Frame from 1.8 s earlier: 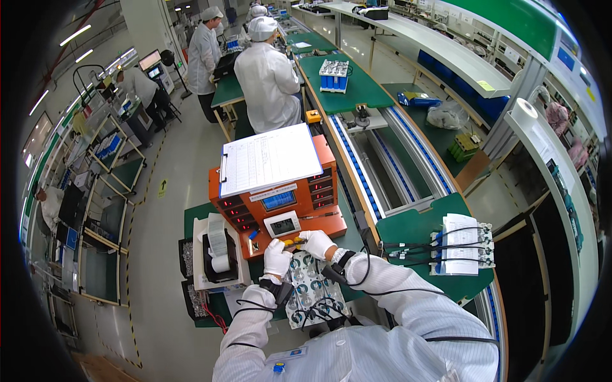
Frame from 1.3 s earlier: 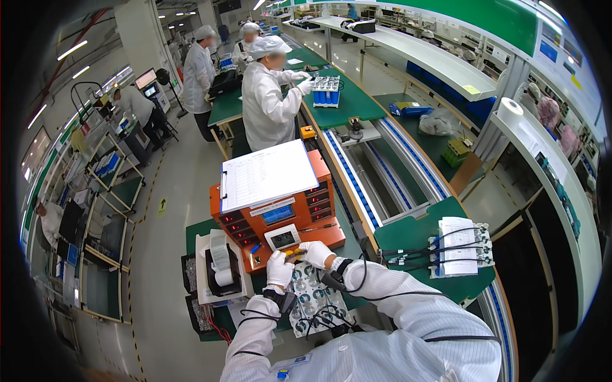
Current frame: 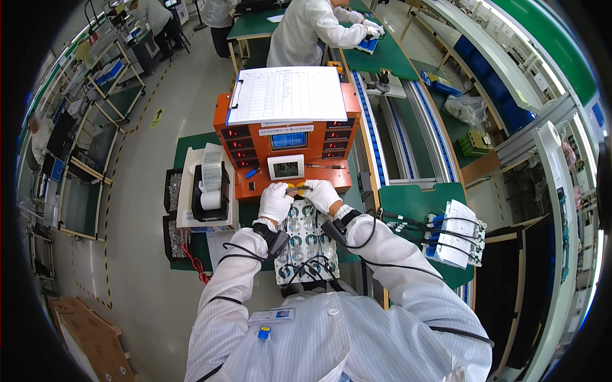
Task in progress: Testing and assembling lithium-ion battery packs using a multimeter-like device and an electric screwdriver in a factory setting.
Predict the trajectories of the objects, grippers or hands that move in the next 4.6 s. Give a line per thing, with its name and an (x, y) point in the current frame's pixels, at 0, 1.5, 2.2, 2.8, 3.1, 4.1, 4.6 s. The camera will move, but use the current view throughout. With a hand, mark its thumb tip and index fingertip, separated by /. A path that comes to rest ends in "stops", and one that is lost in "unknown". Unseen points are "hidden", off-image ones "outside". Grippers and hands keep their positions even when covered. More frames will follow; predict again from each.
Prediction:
left hand: (295, 192)/(288, 191) (293, 193)/(287, 192) (295, 192)/(286, 191) (294, 193)/(286, 192) (294, 193)/(286, 192) (268, 240)/(260, 237) (297, 282)/(306, 285)
right hand: (301, 191)/(299, 187) (299, 193)/(297, 188) (298, 192)/(296, 188) (300, 192)/(298, 188) (298, 192)/(297, 187) (304, 206)/(300, 195) (292, 208)/(286, 201)

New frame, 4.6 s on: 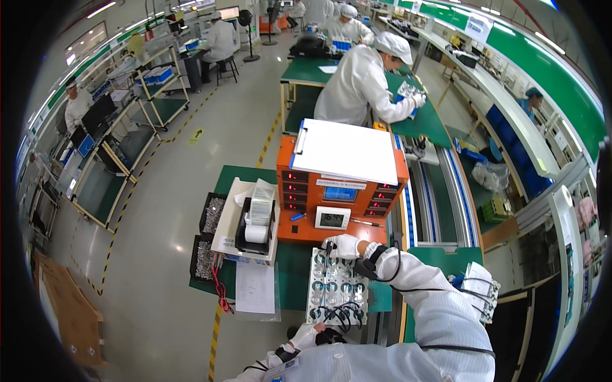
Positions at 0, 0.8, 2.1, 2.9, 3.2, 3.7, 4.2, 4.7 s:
battery pack with black cables: (338, 287) (326, 275) (327, 277) (328, 281) (326, 283) (339, 282) stops
left hand: (320, 323)/(326, 328) (299, 304)/(291, 284) (286, 316)/(281, 310) (287, 306)/(291, 312) (281, 302)/(289, 306) (308, 234)/(304, 247) (310, 310)/(301, 311) (337, 319)/(338, 314)
right hand: (331, 255)/(325, 247) (367, 261)/(370, 258) (323, 322)/(331, 313) (365, 254)/(364, 250) (352, 250)/(355, 260) (370, 306)/(361, 311) (338, 324)/(336, 320) (347, 322)/(352, 314)

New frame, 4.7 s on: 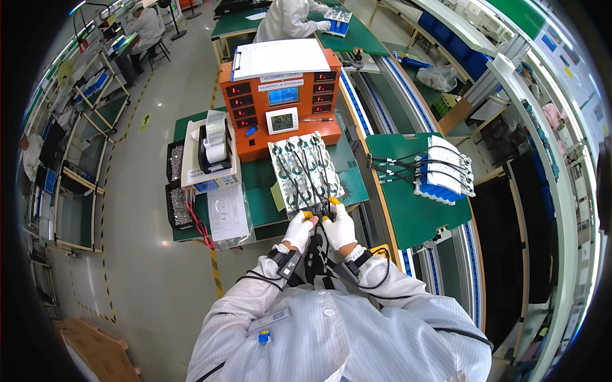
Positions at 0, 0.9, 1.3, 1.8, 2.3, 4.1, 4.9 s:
left hand: (316, 219)/(316, 215) (309, 226)/(314, 221) (304, 207)/(305, 206) (313, 237)/(320, 238) (308, 251)/(295, 243) (307, 313)/(310, 312) (257, 302)/(256, 300)
right hand: (326, 217)/(328, 207) (318, 221)/(312, 217) (329, 203)/(327, 196) (346, 231)/(342, 225) (338, 181)/(336, 173) (274, 202)/(276, 198) (271, 257)/(270, 253)

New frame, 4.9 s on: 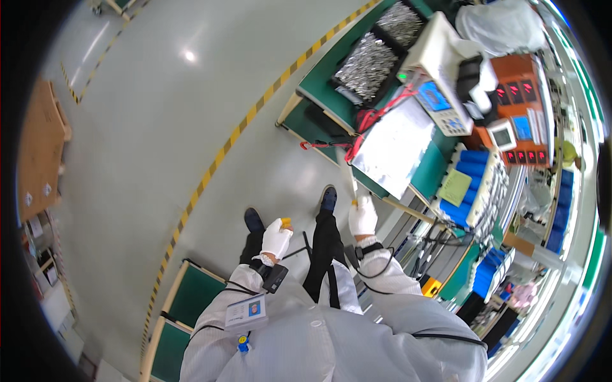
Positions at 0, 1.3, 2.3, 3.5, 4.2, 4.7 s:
white slotted cover plate: (348, 177) (486, 235) (468, 188) stops
left hand: (290, 230)/(286, 223) (445, 231)/(434, 227) (466, 185)/(459, 164) stops
right hand: (354, 202)/(357, 197) (489, 243)/(489, 235) (493, 195)/(496, 192) (483, 191)/(484, 183) (482, 200)/(484, 192) (482, 204)/(488, 194)

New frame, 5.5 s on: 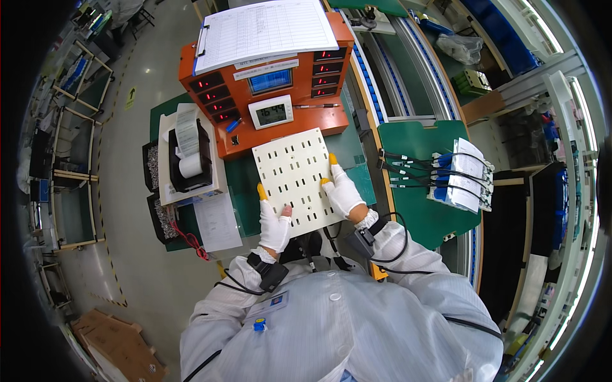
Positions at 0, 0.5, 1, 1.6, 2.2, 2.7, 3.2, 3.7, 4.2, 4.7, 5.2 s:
teal electric screwdriver: hidden hidden (570, 173) (541, 174) (306, 198) (354, 199) (405, 240) (425, 247) (417, 203) (360, 192) (355, 193)
left hand: (287, 207)/(273, 191) (285, 218)/(281, 212) (289, 224)/(289, 202) (159, 198)/(152, 195) (177, 213)/(178, 210) (160, 207)/(156, 208) (302, 240)/(291, 236) (327, 243)/(320, 238) (340, 229)/(340, 202) (324, 217)/(326, 199) (318, 214)/(311, 189)
right hand: (324, 183)/(333, 157) (345, 192)/(354, 164) (572, 199)/(572, 204) (515, 206)/(529, 188) (302, 248)/(299, 209) (337, 215)/(337, 191) (348, 270)/(362, 233) (390, 286)/(390, 244) (379, 233)/(386, 203) (342, 226)/(348, 186) (339, 220)/(349, 180)

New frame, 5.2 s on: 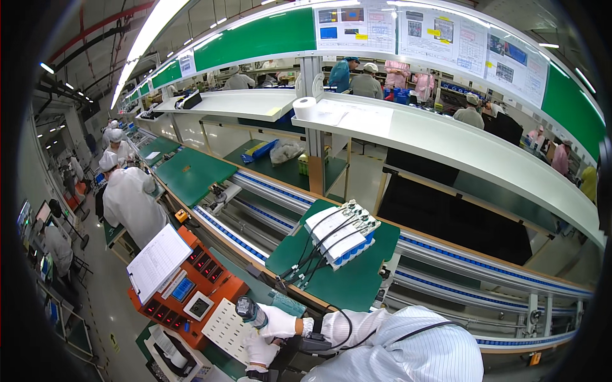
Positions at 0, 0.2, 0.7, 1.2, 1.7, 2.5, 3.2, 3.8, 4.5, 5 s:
teal electric screwdriver: (253, 314) (256, 313) (252, 305) (251, 338) (240, 352) (257, 330) (279, 323) (273, 328) (262, 339) (263, 348)
left hand: (279, 342)/(262, 332) (279, 344)/(261, 331) (260, 356)/(249, 343) outside outside (223, 376)/(227, 377) (249, 364)/(248, 362) (267, 370)/(263, 367) (268, 373)/(258, 365) outside
right hand: (258, 333)/(245, 310) (259, 332)/(248, 309) (257, 327)/(249, 314) (247, 364)/(239, 354) (248, 375)/(235, 365) (249, 358)/(238, 340) (278, 337)/(264, 323) (276, 353)/(261, 340) (256, 365)/(245, 354) (256, 369)/(248, 362)

